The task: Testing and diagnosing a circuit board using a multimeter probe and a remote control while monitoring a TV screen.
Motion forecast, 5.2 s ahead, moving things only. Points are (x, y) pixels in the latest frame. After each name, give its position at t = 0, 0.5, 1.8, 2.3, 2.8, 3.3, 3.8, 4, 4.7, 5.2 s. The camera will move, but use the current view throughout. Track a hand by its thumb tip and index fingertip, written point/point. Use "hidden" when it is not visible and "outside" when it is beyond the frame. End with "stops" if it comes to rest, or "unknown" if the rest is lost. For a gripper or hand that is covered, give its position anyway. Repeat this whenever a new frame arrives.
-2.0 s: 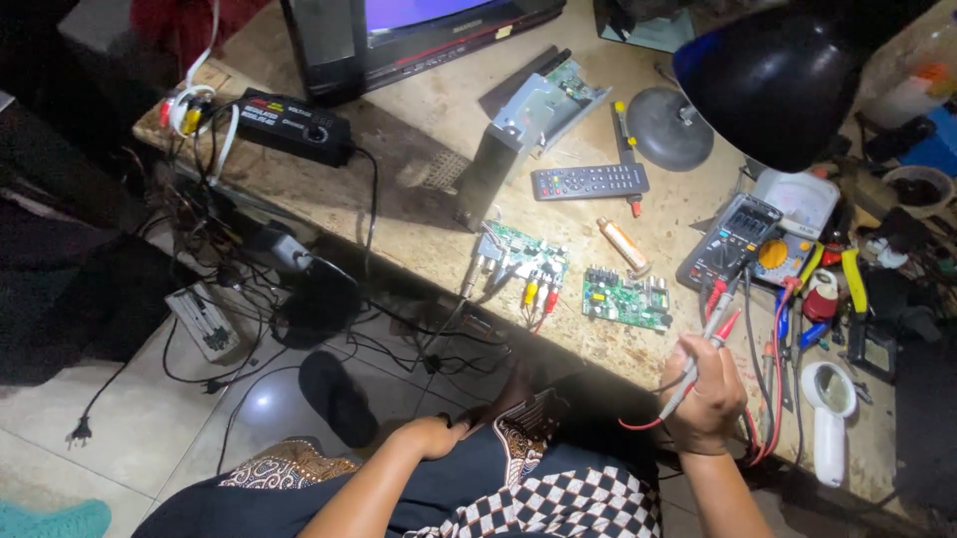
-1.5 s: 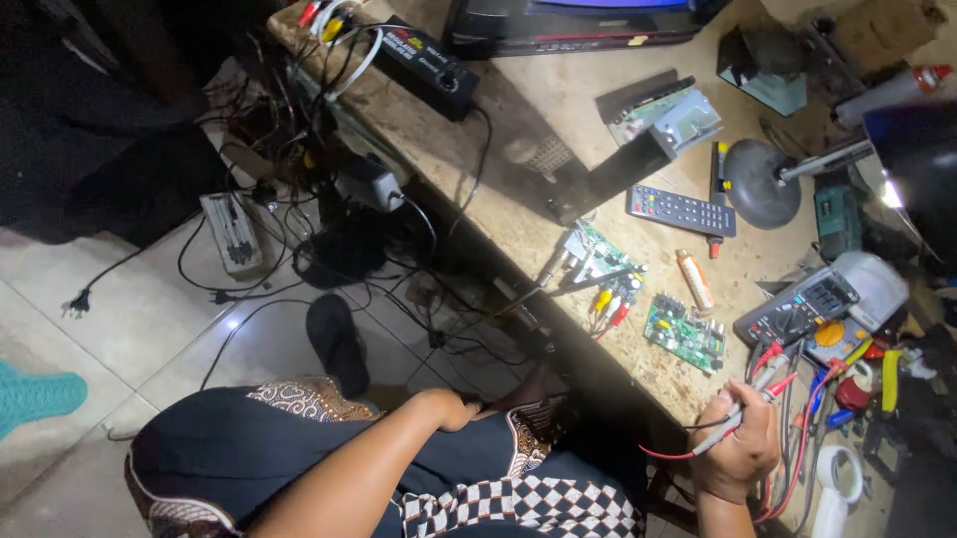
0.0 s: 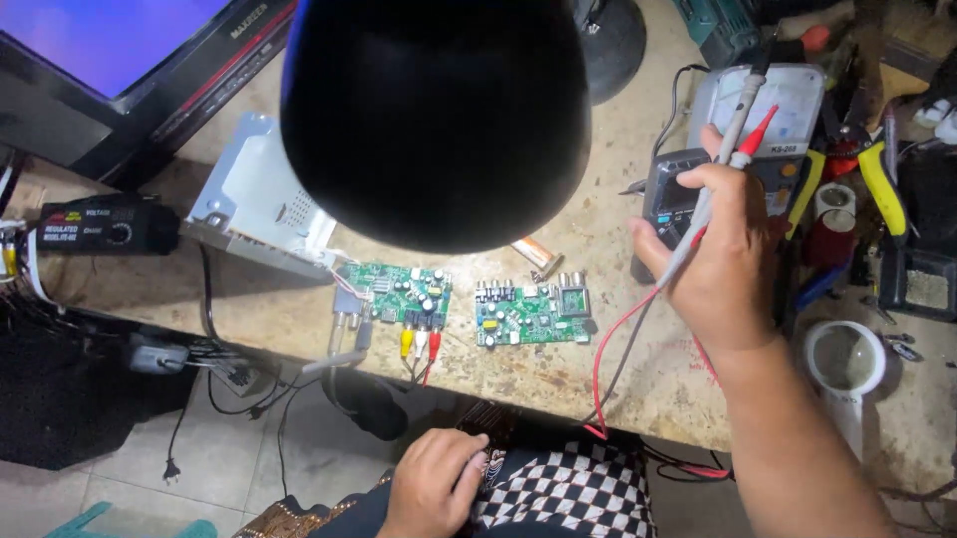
black digital multimeter: (676, 206) (695, 215) (790, 218) (811, 217) (754, 225) (671, 232) (664, 237) stops
grey test probe with red tip and lead: (718, 191) (779, 205) (920, 233) (939, 242) (878, 221) (734, 219) (742, 253) (748, 368) outside outside
grey test probe with black lead: (725, 149) (782, 143) (914, 200) (934, 204) (878, 160) (736, 164) (739, 231) (740, 321) outside (212, 517)
green circuit board without cables: (532, 312) (543, 307) (531, 316) (535, 344) (537, 345) (534, 342) (504, 357) stops
left hand: (481, 453)/(485, 439) (576, 349)/(563, 312) (596, 337)/(557, 282) (598, 374)/(570, 315) (597, 382)/(572, 323) (587, 416)/(572, 378) (441, 477)/(432, 457) (426, 486)/(412, 470) (335, 524)/(314, 520) (226, 504)/(209, 486)
right hand: (639, 225)/(687, 183) (680, 228)/(751, 180) (829, 198)/(906, 174) (858, 196)/(906, 154) (784, 204)/(853, 181) (646, 235)/(703, 205) (667, 217)/(718, 194) (684, 291)/(672, 249) outside outside/(423, 532)

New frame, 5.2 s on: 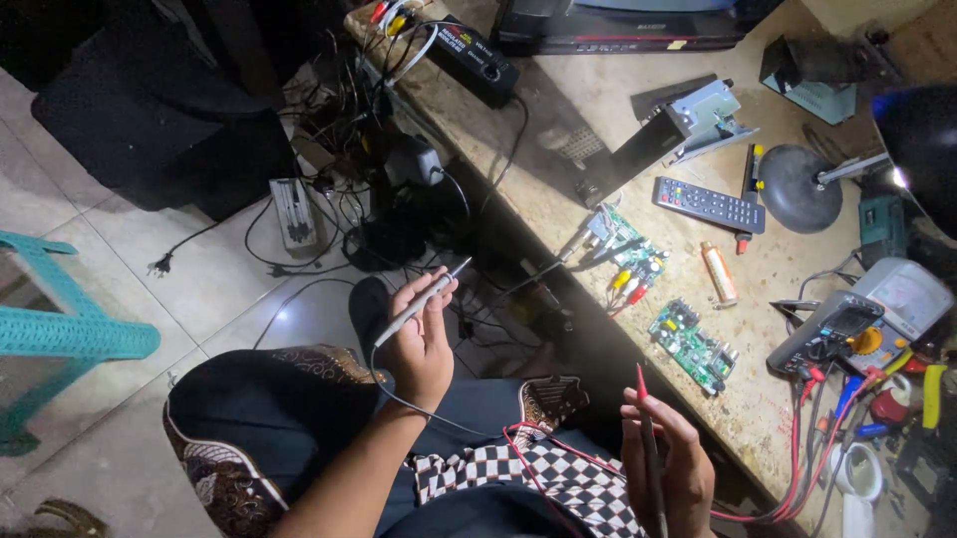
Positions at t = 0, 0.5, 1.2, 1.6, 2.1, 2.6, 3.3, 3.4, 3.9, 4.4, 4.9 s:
grey test probe with red tip and lead: (650, 448) (747, 393) (708, 215) (707, 219) (701, 216) (693, 216) (690, 214) (685, 214) (680, 211) (916, 320) (900, 336)
grey test probe with black lead: (419, 303) (448, 283) (585, 205) (585, 215) (586, 214) (588, 209) (586, 208) (588, 211) (575, 210) stops
left hand: (438, 302)/(433, 280) (467, 281)/(472, 267) (609, 220)/(607, 218) (611, 228)/(606, 229) (612, 225)/(608, 228) (614, 221)/(610, 225) (614, 221)/(610, 224) (612, 223)/(610, 225) (595, 225)/(593, 230) (596, 226)/(597, 228) (599, 222)/(598, 225)
right hand: (630, 423)/(644, 400) (703, 368)/(686, 349) (672, 214)/(664, 214) (671, 220)/(662, 220) (664, 215)/(653, 215) (657, 218)/(647, 219) (658, 214)/(645, 214) (657, 213)/(645, 211) (664, 212)/(650, 217) (899, 286)/(888, 266) (828, 316)/(893, 330)

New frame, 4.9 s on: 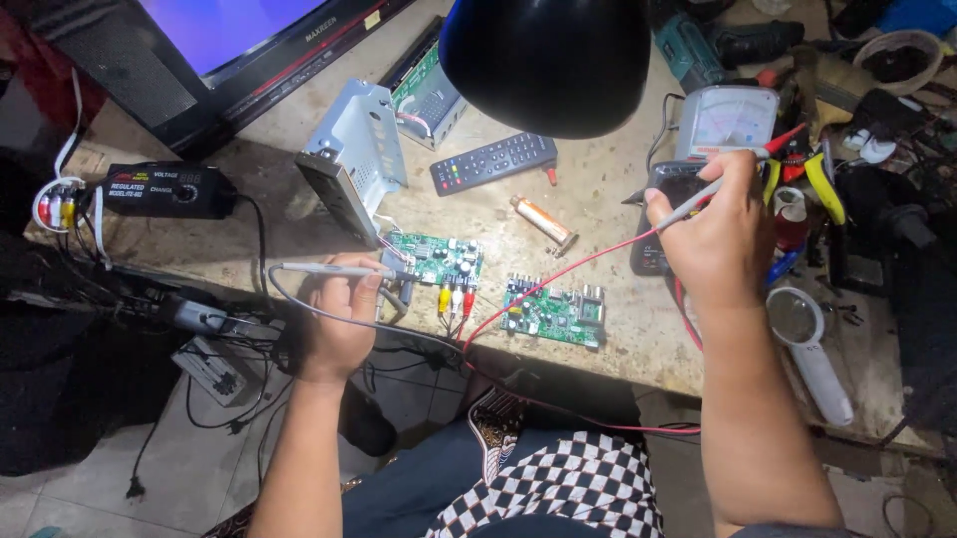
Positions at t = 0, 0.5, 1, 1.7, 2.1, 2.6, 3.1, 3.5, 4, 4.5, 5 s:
grey test probe with red tip and lead: (721, 182) (768, 207) (463, 192) (462, 214) (460, 215) (450, 214) (448, 212) (447, 211) (459, 196) (475, 190) (474, 195)
right hand: (652, 200)/(710, 181) (752, 186)/(741, 150) (417, 210)/(422, 198) (429, 231)/(428, 223) (426, 230)/(425, 223) (414, 231)/(414, 222) (418, 227)/(415, 220) (412, 224)/(410, 220) (418, 218)/(414, 218) (439, 216)/(434, 221) (438, 218)/(431, 220)

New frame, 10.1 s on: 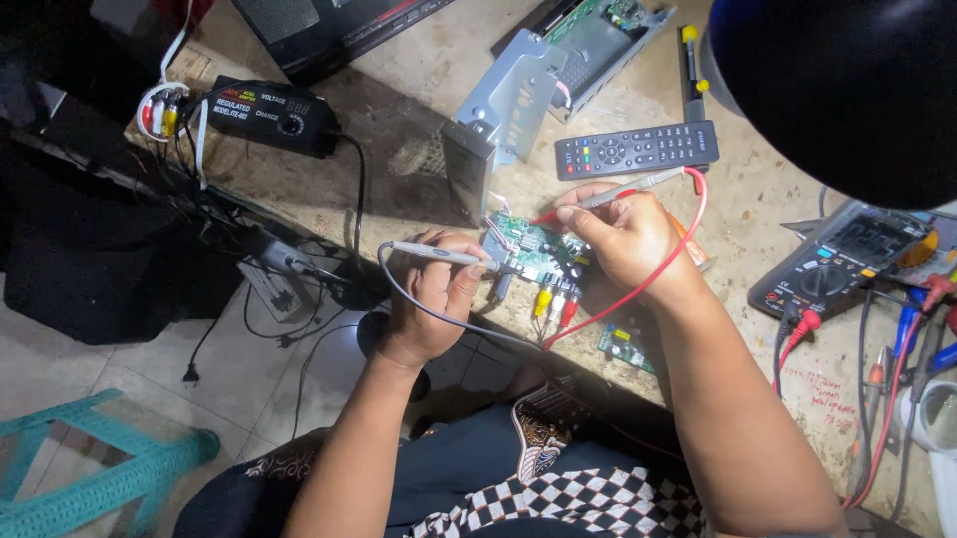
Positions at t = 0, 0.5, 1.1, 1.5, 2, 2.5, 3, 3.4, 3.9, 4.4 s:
grey test probe with red tip and lead: (613, 194) (651, 187) (639, 191) (639, 186) (648, 182) (638, 173) (625, 179) (623, 180) stops
right hand: (557, 211)/(548, 205) (601, 204)/(593, 206) (588, 214)/(582, 219) (586, 198)/(574, 193) (591, 202)/(579, 210) (590, 196)/(578, 209) (581, 208)/(575, 209) (579, 209)/(573, 212) (579, 212)/(573, 218) (579, 218)/(570, 221)

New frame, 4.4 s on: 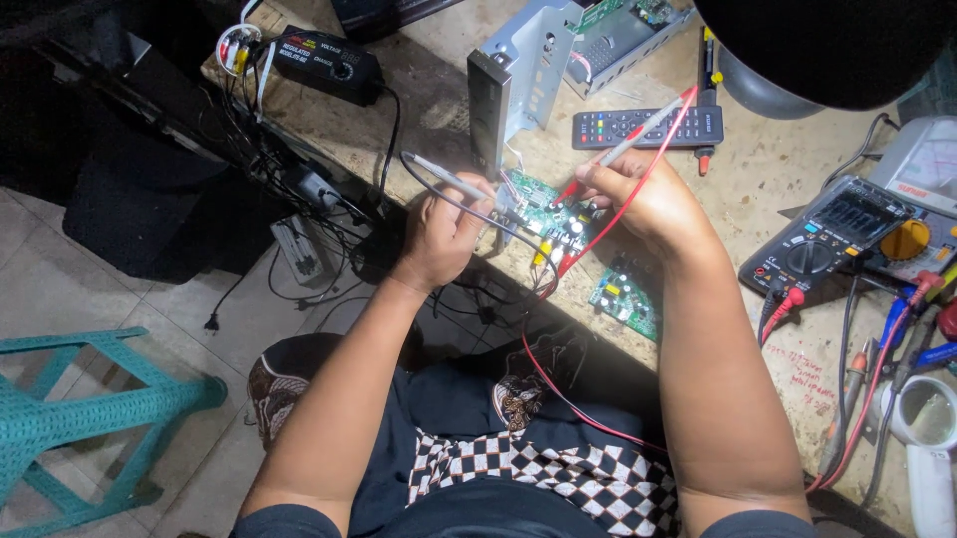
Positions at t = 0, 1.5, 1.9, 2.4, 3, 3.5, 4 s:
grey test probe with red tip and lead: (622, 146) (649, 163) (641, 175) (637, 174) (632, 170) (565, 204) (551, 210)
grey test probe with black lead: (453, 181) (456, 186) (456, 189) (466, 201) (471, 197) (465, 197) (458, 201)
right hand: (579, 170)/(573, 177) (602, 177)/(595, 180) (588, 191)/(584, 186) (589, 186)/(585, 186) (582, 181)/(575, 182) (575, 197)/(573, 195) (577, 199)/(576, 196)

